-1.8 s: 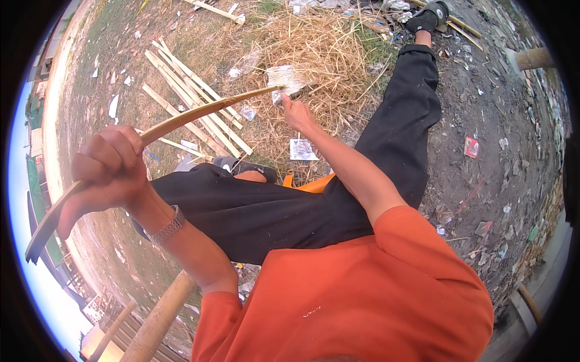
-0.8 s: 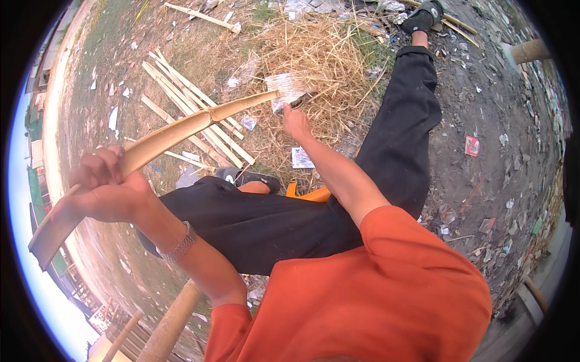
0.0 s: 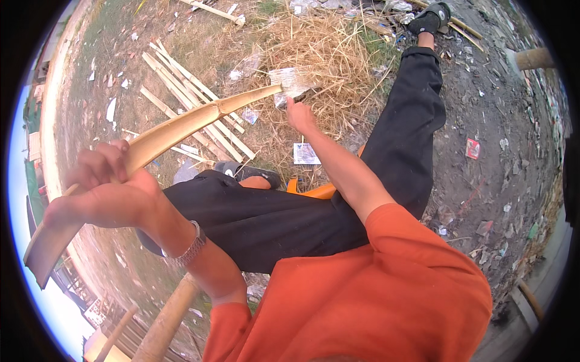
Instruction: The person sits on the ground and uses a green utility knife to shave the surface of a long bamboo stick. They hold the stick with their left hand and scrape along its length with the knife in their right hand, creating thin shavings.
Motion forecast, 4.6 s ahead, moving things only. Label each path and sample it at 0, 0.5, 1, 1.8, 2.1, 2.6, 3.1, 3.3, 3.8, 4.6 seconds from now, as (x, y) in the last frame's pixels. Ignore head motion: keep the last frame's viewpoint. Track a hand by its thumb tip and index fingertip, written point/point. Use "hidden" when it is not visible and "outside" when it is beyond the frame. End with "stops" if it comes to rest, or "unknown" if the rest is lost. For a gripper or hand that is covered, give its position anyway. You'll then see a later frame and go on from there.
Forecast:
long split bamboo stick: (178, 128) (180, 132) (183, 135) (183, 135) (183, 134) (178, 139) (172, 138) (177, 135) (183, 136) (186, 123)
green utility knife: (287, 95) (253, 106) (256, 104) (267, 101) (270, 94) (278, 90) (261, 95) (270, 96) (278, 96) (281, 97)
left hand: (50, 239)/(95, 187) (52, 246)/(100, 190) (51, 241)/(102, 195) (52, 244)/(102, 198) (49, 236)/(95, 189) (51, 226)/(96, 194) (53, 230)/(94, 190) (53, 236)/(98, 189) (54, 243)/(101, 190) (45, 231)/(94, 190)
right hand: (289, 99)/(296, 112) (262, 107)/(281, 136) (266, 109)/(279, 135) (274, 104)/(283, 131) (275, 97)/(284, 116) (285, 94)/(292, 105) (265, 99)/(275, 121) (276, 99)/(285, 123) (282, 97)/(291, 116) (286, 99)/(291, 119)

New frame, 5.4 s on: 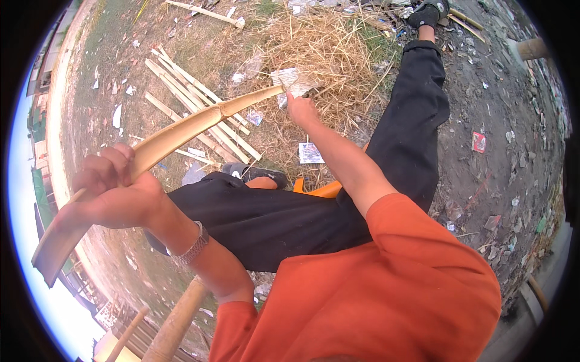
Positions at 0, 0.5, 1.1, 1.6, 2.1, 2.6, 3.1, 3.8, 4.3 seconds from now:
long split bamboo stick: (181, 131) (171, 138) (135, 160) (135, 165) (167, 141) (174, 141) (180, 136) (191, 137) (191, 136)
green utility knife: (286, 91) (286, 88) (292, 88) (296, 85) (248, 115) (249, 109) (251, 108) (261, 106) (270, 99)
left hand: (55, 231)/(101, 194) (60, 220)/(103, 189) (70, 207)/(110, 178) (72, 215)/(112, 180) (65, 227)/(107, 190) (64, 232)/(106, 198) (68, 236)/(108, 190) (82, 261)/(119, 202) (79, 258)/(116, 200)
right hand: (291, 94)/(299, 104) (289, 90)/(296, 101) (293, 90)/(304, 102) (299, 85)/(313, 94) (254, 115)/(270, 140) (255, 110)/(270, 135) (260, 107)/(277, 134) (270, 108)/(285, 134) (276, 102)/(290, 130)

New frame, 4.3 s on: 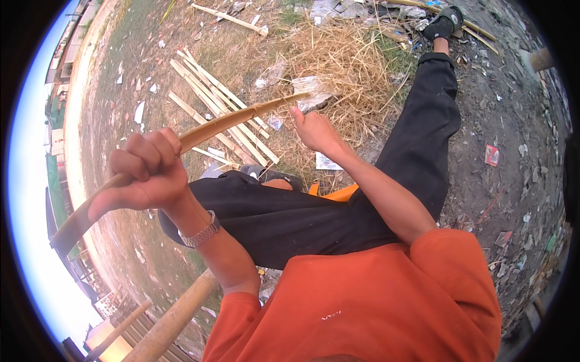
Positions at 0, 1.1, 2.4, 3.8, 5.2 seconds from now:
long split bamboo stick: (216, 127) (226, 135) (177, 160) (217, 123) (197, 124)
green utility knife: (289, 105) (274, 117) (295, 112) (305, 102) (306, 101)
left hand: (94, 222)/(139, 176) (111, 238)/(156, 187) (118, 226)/(172, 178) (93, 220)/(132, 176) (79, 191)/(124, 166)
right hand: (294, 107)/(307, 135) (281, 121)/(297, 143) (299, 116)/(313, 138) (308, 102)/(314, 123) (311, 103)/(318, 118)

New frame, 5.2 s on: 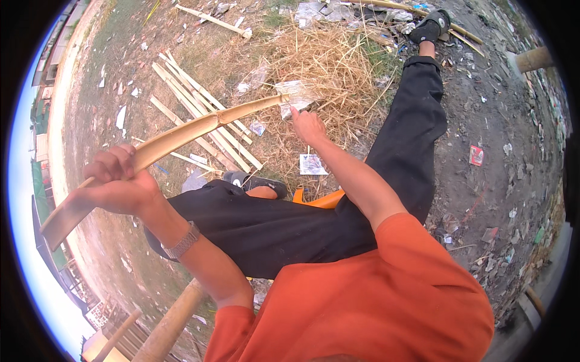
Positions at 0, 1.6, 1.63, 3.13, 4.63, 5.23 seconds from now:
long split bamboo stick: (179, 136) (191, 139) (191, 138) (194, 136) (182, 134) (183, 138)
green utility knife: (289, 105) (253, 124) (259, 121) (302, 107) (296, 100) (313, 97)
left hand: (62, 214)/(106, 183) (82, 238)/(117, 193) (82, 238)/(117, 193) (76, 241)/(115, 192) (63, 206)/(105, 185) (70, 217)/(104, 193)
right hand: (294, 107)/(301, 122) (263, 125)/(281, 150) (267, 123)/(283, 149) (306, 109)/(317, 119) (295, 99)/(306, 112) (317, 99)/(328, 112)

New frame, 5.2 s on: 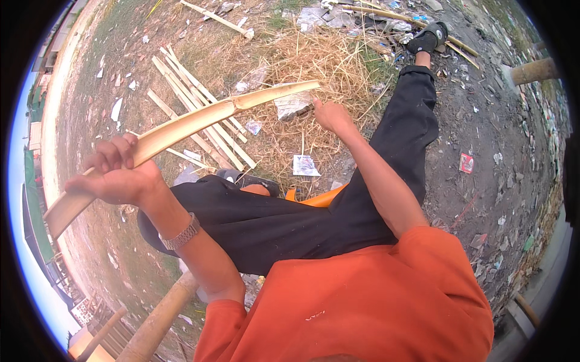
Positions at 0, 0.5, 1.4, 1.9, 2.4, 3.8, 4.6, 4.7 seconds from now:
long split bamboo stick: (188, 124) (195, 123) (194, 125) (196, 138) (213, 125) (190, 121) (200, 113) (201, 113)
green utility knife: (313, 100) (272, 104) (250, 113) (280, 114) (264, 116) (271, 102) (281, 105) (293, 103)
left hand: (63, 194)/(102, 172) (72, 202)/(122, 162) (77, 198)/(122, 162) (90, 201)/(135, 159) (89, 215)/(132, 167) (66, 184)/(112, 163) (65, 190)/(111, 163) (65, 196)/(110, 166)
right hand: (317, 101)/(326, 115) (284, 112)/(292, 122) (256, 122)/(270, 125) (288, 123)/(293, 138) (279, 125)/(283, 136) (279, 108)/(287, 113) (291, 107)/(296, 118) (296, 107)/(301, 118)

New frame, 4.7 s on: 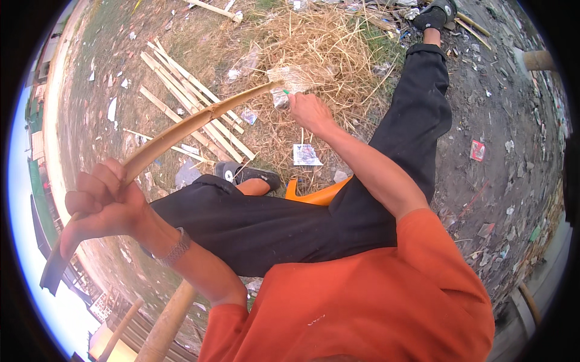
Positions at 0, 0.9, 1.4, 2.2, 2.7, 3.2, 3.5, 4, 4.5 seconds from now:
long split bamboo stick: (172, 135) (162, 154) (162, 162) (134, 189) (125, 222) (152, 186) (161, 172) (166, 164) (174, 161)
green utility knife: (285, 91) (270, 105) (258, 119) (269, 116) (275, 111) (279, 105) (277, 105) (287, 97) (285, 109)
left hand: (63, 258)/(95, 211) (54, 258)/(90, 219) (62, 270)/(93, 225) (82, 267)/(111, 216) (87, 274)/(118, 219) (77, 267)/(105, 216) (71, 262)/(98, 214) (78, 273)/(99, 222) (87, 283)/(106, 229)
right hand: (288, 96)/(296, 107) (283, 113)/(292, 124) (266, 127)/(278, 135) (278, 122)/(287, 129) (285, 117)/(291, 121) (287, 113)/(295, 119) (286, 112)/(296, 118) (297, 105)/(304, 118) (290, 110)/(300, 134)

